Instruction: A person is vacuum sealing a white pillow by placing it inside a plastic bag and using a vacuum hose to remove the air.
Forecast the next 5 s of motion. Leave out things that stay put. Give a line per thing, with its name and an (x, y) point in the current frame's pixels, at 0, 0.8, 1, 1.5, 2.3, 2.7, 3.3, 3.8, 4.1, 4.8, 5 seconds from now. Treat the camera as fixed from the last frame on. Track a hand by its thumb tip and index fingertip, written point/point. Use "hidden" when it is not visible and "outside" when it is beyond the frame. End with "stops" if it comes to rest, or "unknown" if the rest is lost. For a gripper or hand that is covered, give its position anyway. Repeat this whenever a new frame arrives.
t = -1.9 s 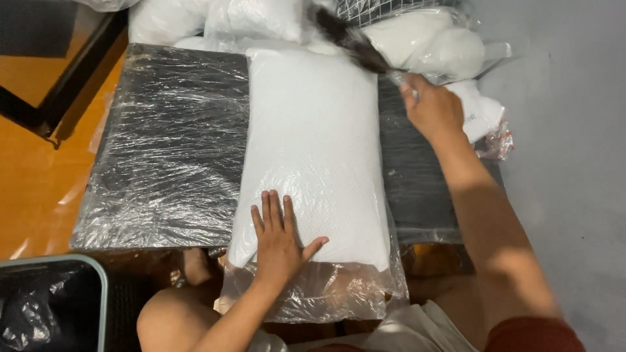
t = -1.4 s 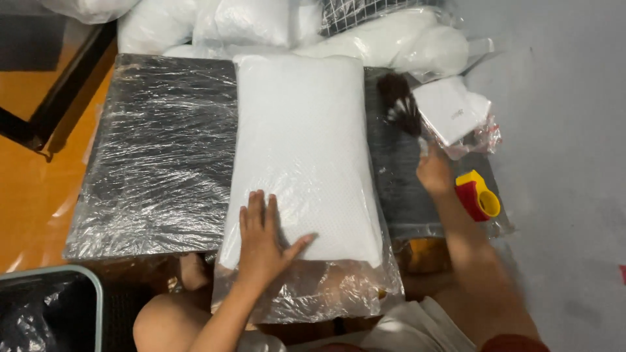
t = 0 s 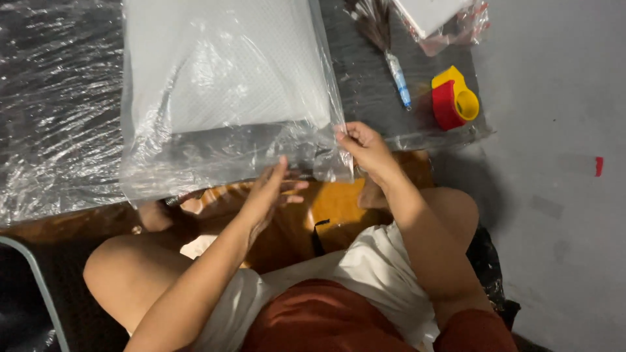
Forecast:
white pillow in clear plastic bag: (230, 59) (224, 69) (223, 72) (219, 57) (220, 60) (223, 57) (222, 52) (213, 67) (207, 72) stops
brown feather duster with blue handle: (380, 39) (380, 39) (380, 39) (380, 39) (377, 10) (269, 149) (301, 103) (325, 81) (363, 64) stops
vacuum hose with grey nozzle: hidden hidden hidden (356, 164) (356, 164) (356, 164) (356, 164) (356, 164) (356, 164) (343, 187) (336, 208)
left hand: (282, 157)/(289, 168) (288, 169)/(284, 173) (291, 169)/(292, 176) (293, 172)/(296, 173) (223, 165)/(240, 181) (233, 166)/(256, 185) (268, 172)/(273, 172) (278, 174)/(277, 176) (281, 170)/(282, 169) (297, 161)/(296, 161) (295, 160)/(300, 169)
right hand: (336, 138)/(336, 130) (346, 160)/(344, 158) (347, 164)/(346, 158) (386, 94)/(406, 76) (383, 71)/(388, 45) (339, 139)/(351, 132) (356, 137)/(368, 126) (364, 119)/(378, 126) (387, 117)/(405, 106) (340, 197)/(347, 184) (335, 225)/(339, 208)

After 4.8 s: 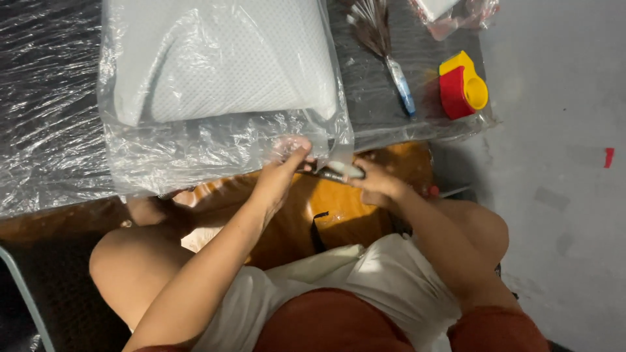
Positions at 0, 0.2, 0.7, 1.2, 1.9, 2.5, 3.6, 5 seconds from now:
white pillow in clear plastic bag: (220, 47) (219, 44) (220, 41) (220, 41) (223, 40) (224, 41) (223, 43) (223, 27)
vacuum hose with grey nozzle: (350, 172) (343, 193) (354, 182) (350, 179) (368, 169) (355, 170) (356, 164) (353, 158)
left hand: (308, 143)/(306, 144) (306, 142)/(310, 152) (319, 148)/(312, 162) (317, 140)/(307, 147) (321, 150)/(309, 142) (322, 150)/(312, 139) (319, 140)/(312, 138) (317, 139)/(311, 139)
right hand: (346, 183)/(352, 169) (340, 211)/(345, 194) (354, 192)/(350, 184) (350, 188)/(347, 183) (369, 172)/(361, 168) (355, 170)/(355, 179) (356, 164)/(351, 163) (354, 163)/(348, 163)

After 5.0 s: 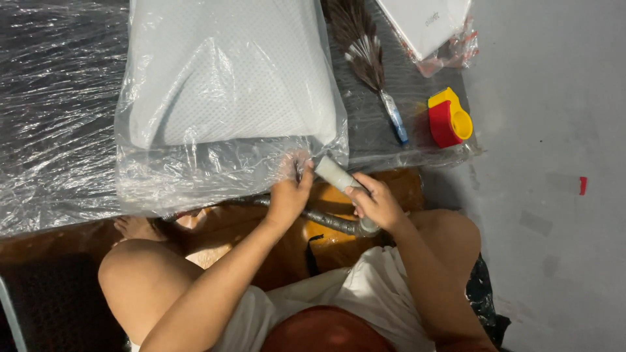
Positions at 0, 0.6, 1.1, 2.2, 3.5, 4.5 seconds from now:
left hand: (315, 168)/(309, 168) (312, 169)/(303, 164) (313, 169)/(305, 162) (318, 182)/(295, 187) (314, 150)/(310, 152) (299, 167)/(299, 167)
right hand: (349, 190)/(343, 190) (347, 184)/(344, 186) (338, 185)/(347, 148) (351, 180)/(341, 152) (344, 190)/(339, 156) (343, 178)/(336, 161)

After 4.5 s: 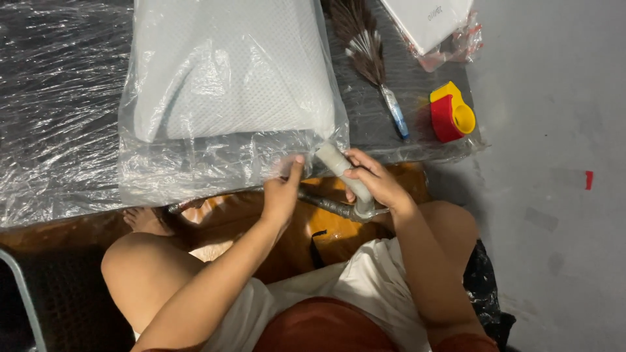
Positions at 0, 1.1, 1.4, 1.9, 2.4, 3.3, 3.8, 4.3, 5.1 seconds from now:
left hand: (304, 159)/(303, 160) (308, 158)/(305, 157) (316, 164)/(306, 162) (313, 155)/(305, 154) (314, 162)/(307, 162) (313, 161)/(306, 157) (313, 150)/(307, 156) stops
right hand: (347, 171)/(340, 155) (344, 170)/(341, 157) (345, 171)/(341, 155) (349, 174)/(343, 158) (344, 169)/(342, 152) (337, 173)/(339, 157) (331, 176)/(337, 164) (334, 174)/(339, 159) (336, 173)/(340, 162)

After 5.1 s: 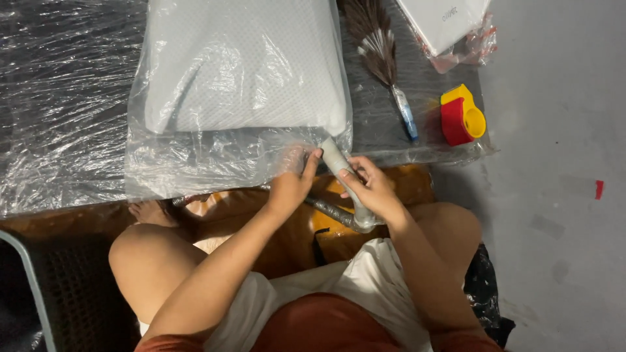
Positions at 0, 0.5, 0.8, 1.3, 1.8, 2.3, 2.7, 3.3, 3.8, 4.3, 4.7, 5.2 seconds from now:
vacuum hose with grey nozzle: (349, 179) (348, 179) (347, 181) (346, 177) (346, 176) (347, 177) (348, 177) (346, 178) (345, 177) (344, 176) (345, 167) (343, 163)
left hand: (322, 152)/(313, 159) (317, 153)/(312, 161) (313, 152)/(312, 158) (314, 154)/(312, 157) (315, 157)/(311, 160) (318, 157)/(311, 163) (332, 183)/(312, 204) (323, 144)/(317, 144) (313, 177)/(306, 182) (317, 148)/(309, 148) (330, 159)/(321, 163) (318, 163)/(323, 176)
right hand: (343, 172)/(346, 161) (341, 173)/(346, 163) (341, 174)/(346, 164) (340, 171)/(346, 159) (340, 172)/(347, 159) (337, 173)/(349, 161) (337, 171)/(345, 162) (332, 172)/(340, 159) (336, 168)/(345, 158) (337, 186)/(346, 156) (330, 171)/(338, 183) (328, 161)/(362, 128)

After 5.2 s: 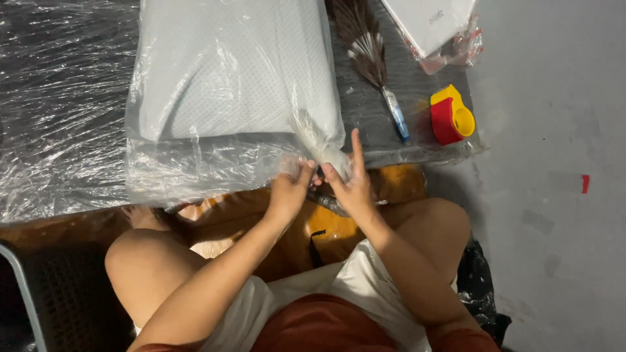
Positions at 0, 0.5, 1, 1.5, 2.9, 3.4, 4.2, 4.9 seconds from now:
white pillow in clear plastic bag: (237, 65) (237, 67) (238, 32) (231, 35) (233, 58) (233, 54) (240, 40) (246, 52)
vacuum hose with grey nozzle: (335, 164) (335, 167) (336, 157) (329, 148) (315, 192) (321, 189) stops
left hand: (310, 165)/(316, 178) (293, 156)/(298, 166) (295, 144)/(300, 165) (300, 159)/(304, 173) (302, 165)/(305, 175) (306, 169)/(302, 173) (228, 149)/(213, 157) (227, 150)/(201, 159)
right hand: (320, 163)/(353, 129) (330, 168)/(349, 162) (331, 162)/(352, 155) (324, 156)/(342, 150) (345, 135)/(332, 152) (294, 165)/(302, 157) (293, 157)/(299, 154) (294, 157)/(300, 157)

